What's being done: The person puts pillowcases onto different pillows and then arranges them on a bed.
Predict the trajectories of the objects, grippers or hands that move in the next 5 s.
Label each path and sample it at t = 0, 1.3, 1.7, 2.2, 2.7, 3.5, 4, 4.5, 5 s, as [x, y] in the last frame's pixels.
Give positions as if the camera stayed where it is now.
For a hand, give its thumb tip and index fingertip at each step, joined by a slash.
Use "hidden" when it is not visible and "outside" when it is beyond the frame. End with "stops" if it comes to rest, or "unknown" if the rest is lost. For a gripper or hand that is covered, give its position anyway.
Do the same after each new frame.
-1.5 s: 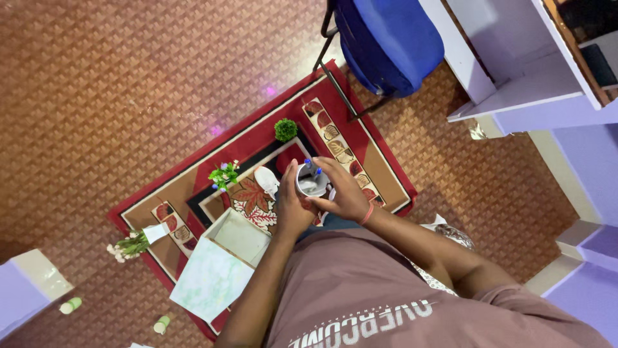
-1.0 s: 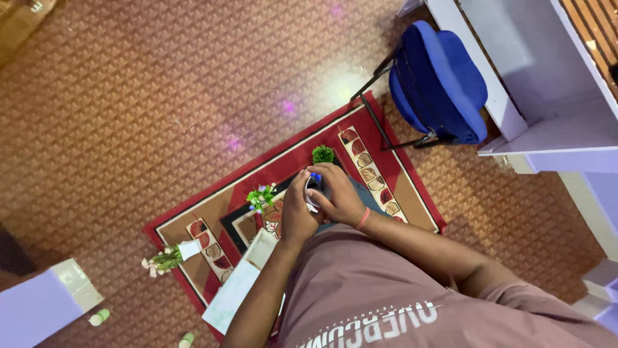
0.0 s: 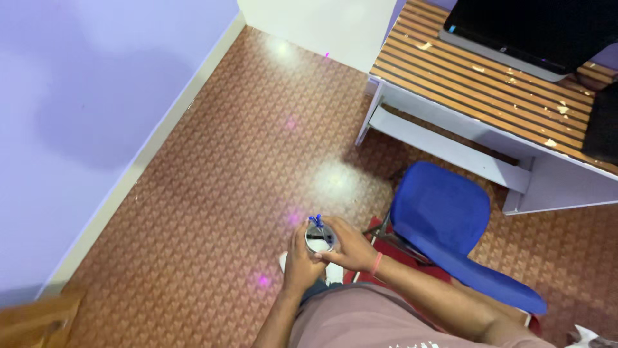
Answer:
white pen holder cup with pens: [320, 239] [427, 66] [421, 41] [417, 38] [411, 49] stops
left hand: [326, 255]/[306, 222] [412, 87]/[427, 62] [409, 60]/[425, 38] [404, 56]/[415, 36] [391, 68]/[404, 47] [420, 30]/[424, 29] outside outside outside
right hand: [318, 259]/[321, 220] [411, 82]/[435, 74] [410, 62]/[428, 52] [408, 61]/[423, 50] [402, 71]/[421, 65] [389, 115]/[399, 116] [396, 107]/[404, 109] [399, 110]/[407, 112] [401, 106]/[408, 109]

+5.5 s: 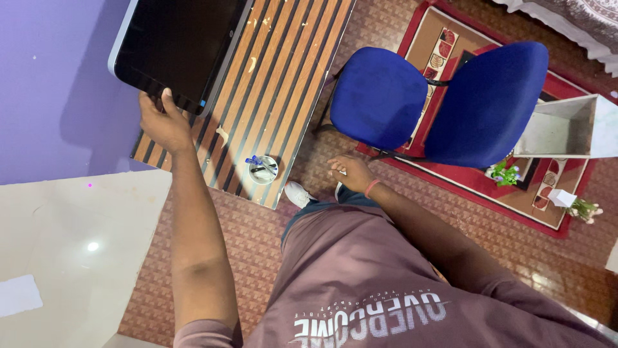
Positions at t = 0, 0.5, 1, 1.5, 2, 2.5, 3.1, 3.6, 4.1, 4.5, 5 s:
round green artificial plant: hidden hidden hidden [442, 152] [442, 152] [442, 152] [442, 152] [442, 152] [442, 152] [436, 160] [496, 158]
left hand: [168, 91]/[155, 85] [184, 105]/[154, 96] [362, 178]/[362, 169] [486, 216]/[485, 211] [540, 222]/[537, 219] [585, 209]/[579, 208] outside/[614, 225] [594, 194]/[590, 189] [452, 160]/[447, 151] [431, 154]/[425, 153] [486, 153]/[483, 156]
right hand: [331, 173]/[329, 162] [332, 174]/[330, 162] [370, 172]/[365, 161] [488, 214]/[486, 209] [536, 221]/[531, 220] [581, 209]/[577, 211] outside/[610, 225] [586, 192]/[580, 192] [494, 171]/[493, 168] [437, 164]/[440, 158] [497, 166]/[496, 162]

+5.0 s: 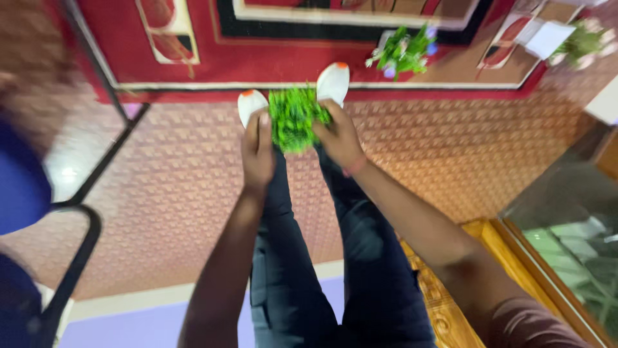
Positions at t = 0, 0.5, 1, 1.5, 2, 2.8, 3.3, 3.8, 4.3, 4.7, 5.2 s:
round green artificial plant: [295, 119] [360, 311] outside [334, 200] [320, 107] [319, 163] outside outside outside outside outside
artificial plant with purple and blue flowers: [404, 51] [404, 51] [404, 51] [404, 51] [395, 69] [414, 127] [561, 318] outside outside outside outside
left hand: [262, 120]/[272, 111] [310, 245]/[357, 231] outside [309, 182]/[332, 172] [305, 97]/[314, 98] [307, 142]/[320, 142] outside/[377, 325] outside outside outside outside
right hand: [311, 124]/[311, 109] [409, 328]/[413, 309] outside [404, 271]/[415, 225] [366, 90]/[390, 79] [384, 143]/[395, 125] [483, 326]/[506, 299] outside outside outside outside

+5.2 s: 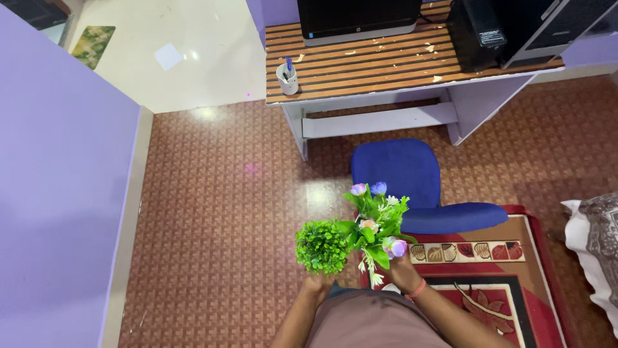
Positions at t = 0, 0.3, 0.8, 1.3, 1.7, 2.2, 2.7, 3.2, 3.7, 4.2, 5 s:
round green artificial plant: [323, 246] [312, 228] [341, 216] [347, 204] [344, 175] [353, 162] [344, 147] [333, 118] [337, 104] [337, 80] [337, 82]
artificial plant with purple and blue flowers: [376, 224] [369, 212] [394, 203] [401, 191] [399, 167] [408, 163] [395, 141] [379, 108] [380, 81] [371, 65] [363, 79]
left hand: [318, 256]/[331, 244] [316, 237]/[327, 230] [340, 219]/[356, 220] [345, 202]/[357, 204] [332, 167]/[343, 173] [345, 173]/[355, 168] [339, 166]/[347, 158] [329, 133]/[335, 130] [337, 121]/[342, 113] [338, 91]/[340, 85] [335, 86]/[337, 82]
right hand: [375, 259]/[371, 245] [359, 247]/[360, 234] [381, 239]/[379, 226] [379, 218]/[383, 207] [370, 190]/[380, 180] [380, 182]/[391, 173] [366, 169]/[372, 158] [356, 125]/[362, 119] [358, 99]/[375, 91] [354, 85]/[359, 74] [352, 95]/[364, 88]

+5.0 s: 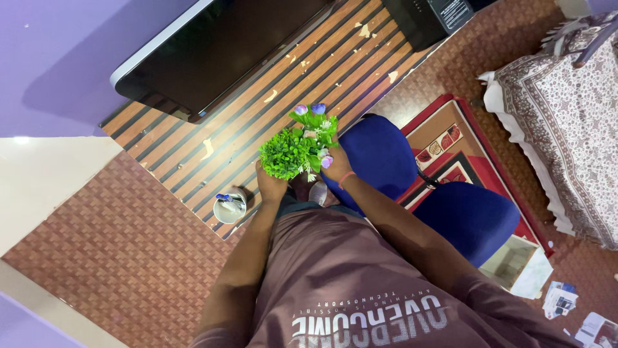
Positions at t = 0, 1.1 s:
left hand: [289, 164]/[286, 155] [269, 149]/[264, 142]
right hand: [313, 158]/[318, 137] [292, 164]/[290, 151]

